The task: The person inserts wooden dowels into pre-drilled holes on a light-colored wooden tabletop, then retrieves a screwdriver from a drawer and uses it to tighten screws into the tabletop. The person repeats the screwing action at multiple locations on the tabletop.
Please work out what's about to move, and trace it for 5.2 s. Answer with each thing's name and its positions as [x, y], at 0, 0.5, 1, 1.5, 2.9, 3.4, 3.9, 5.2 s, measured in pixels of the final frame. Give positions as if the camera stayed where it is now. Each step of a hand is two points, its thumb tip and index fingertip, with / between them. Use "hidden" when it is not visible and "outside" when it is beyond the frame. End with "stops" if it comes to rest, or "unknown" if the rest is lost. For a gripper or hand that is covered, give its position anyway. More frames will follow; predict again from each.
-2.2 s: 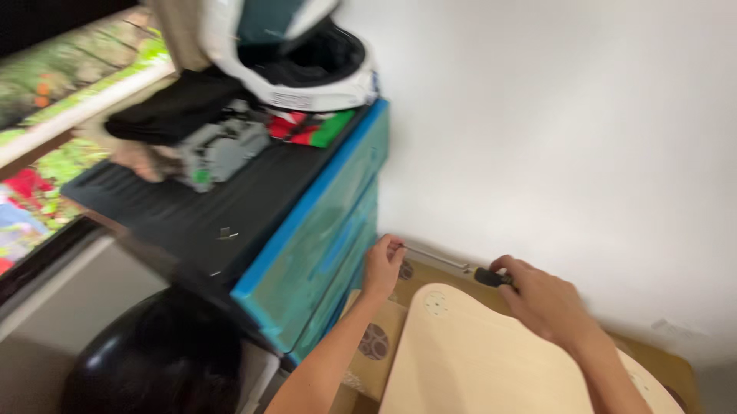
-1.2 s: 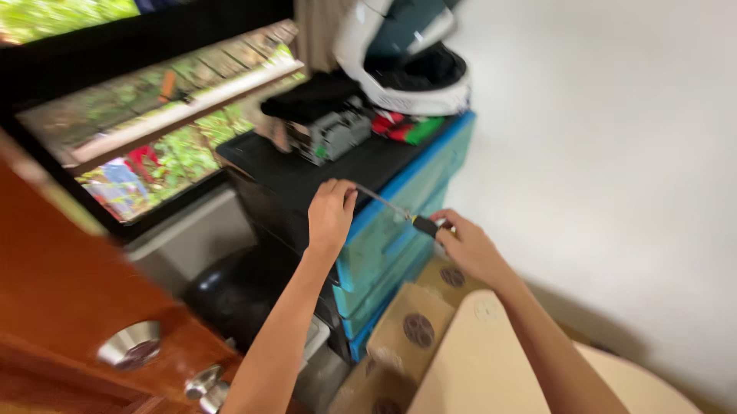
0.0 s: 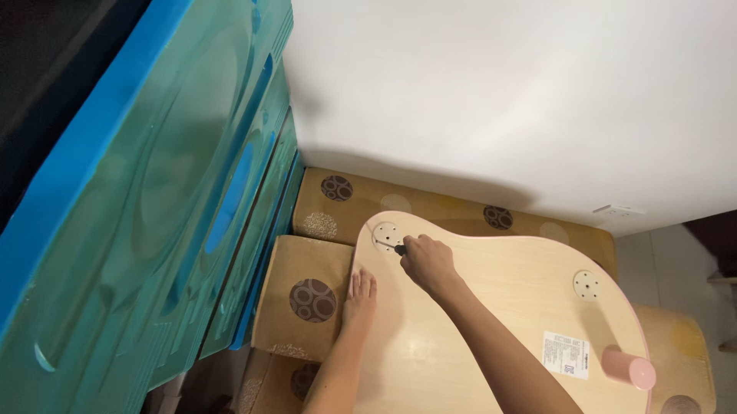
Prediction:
black and yellow screwdriver: [400, 248] [382, 233] [381, 229] hidden [381, 230] [383, 219] [377, 222] [384, 210]
left hand: [363, 302]/[371, 274] [363, 301]/[367, 276] [361, 290]/[362, 272] [350, 309]/[363, 275] [383, 262]/[366, 234] [390, 227]/[388, 212] [387, 228]/[383, 210] [386, 226]/[377, 214]
right hand: [405, 253]/[411, 247] [376, 231]/[374, 222] [379, 234]/[383, 217] [378, 235]/[375, 219] [383, 232]/[373, 218] [381, 231]/[390, 212] [384, 227]/[380, 216] [378, 222]/[389, 209]

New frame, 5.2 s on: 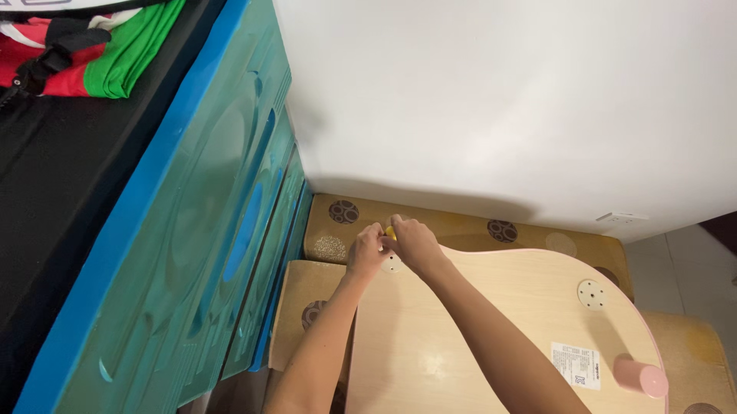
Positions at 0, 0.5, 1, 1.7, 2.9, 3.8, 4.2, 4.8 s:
black and yellow screwdriver: [388, 235] [386, 235] [385, 234] [391, 235] [394, 242] [405, 243] [412, 242] [369, 222]
left hand: [393, 249]/[383, 239] [393, 245]/[381, 235] [390, 240]/[383, 232] [393, 243]/[390, 228] [395, 249]/[392, 230] [380, 272]/[379, 260] [383, 262]/[381, 259] [349, 225]/[345, 220]
right hand: [383, 246]/[392, 233] [384, 241]/[390, 230] [386, 234]/[388, 223] [392, 236]/[383, 226] [396, 243]/[384, 233] [409, 241]/[411, 234] [420, 238]/[423, 232] [369, 208]/[392, 169]

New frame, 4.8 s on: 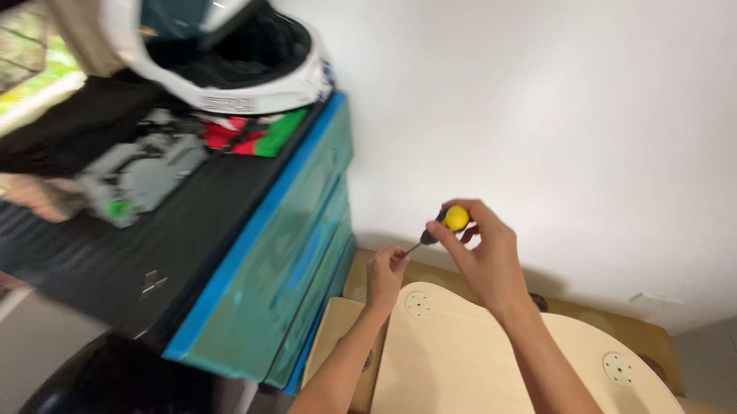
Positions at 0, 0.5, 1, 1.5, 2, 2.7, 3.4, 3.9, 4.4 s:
black and yellow screwdriver: [431, 235] [156, 225] [156, 224] [279, 240] [467, 382] [457, 381] [467, 371] [456, 406] outside
light wooden tabletop with pink edge: [507, 380] [507, 380] [507, 380] [507, 380] [507, 380] outside outside outside [540, 409]
left hand: [406, 259]/[404, 256] [211, 226]/[202, 218] [151, 264]/[147, 262] [221, 256]/[217, 253] [440, 383]/[441, 381] [410, 388]/[396, 390] [416, 342]/[408, 342] [405, 402]/[408, 385] outside
right hand: [432, 226]/[444, 210] [176, 142]/[226, 114] [196, 149]/[232, 142] [331, 191]/[345, 185] [468, 365]/[477, 361] [467, 373]/[471, 372] [481, 375]/[484, 371] [461, 401]/[467, 393] outside/[459, 408]

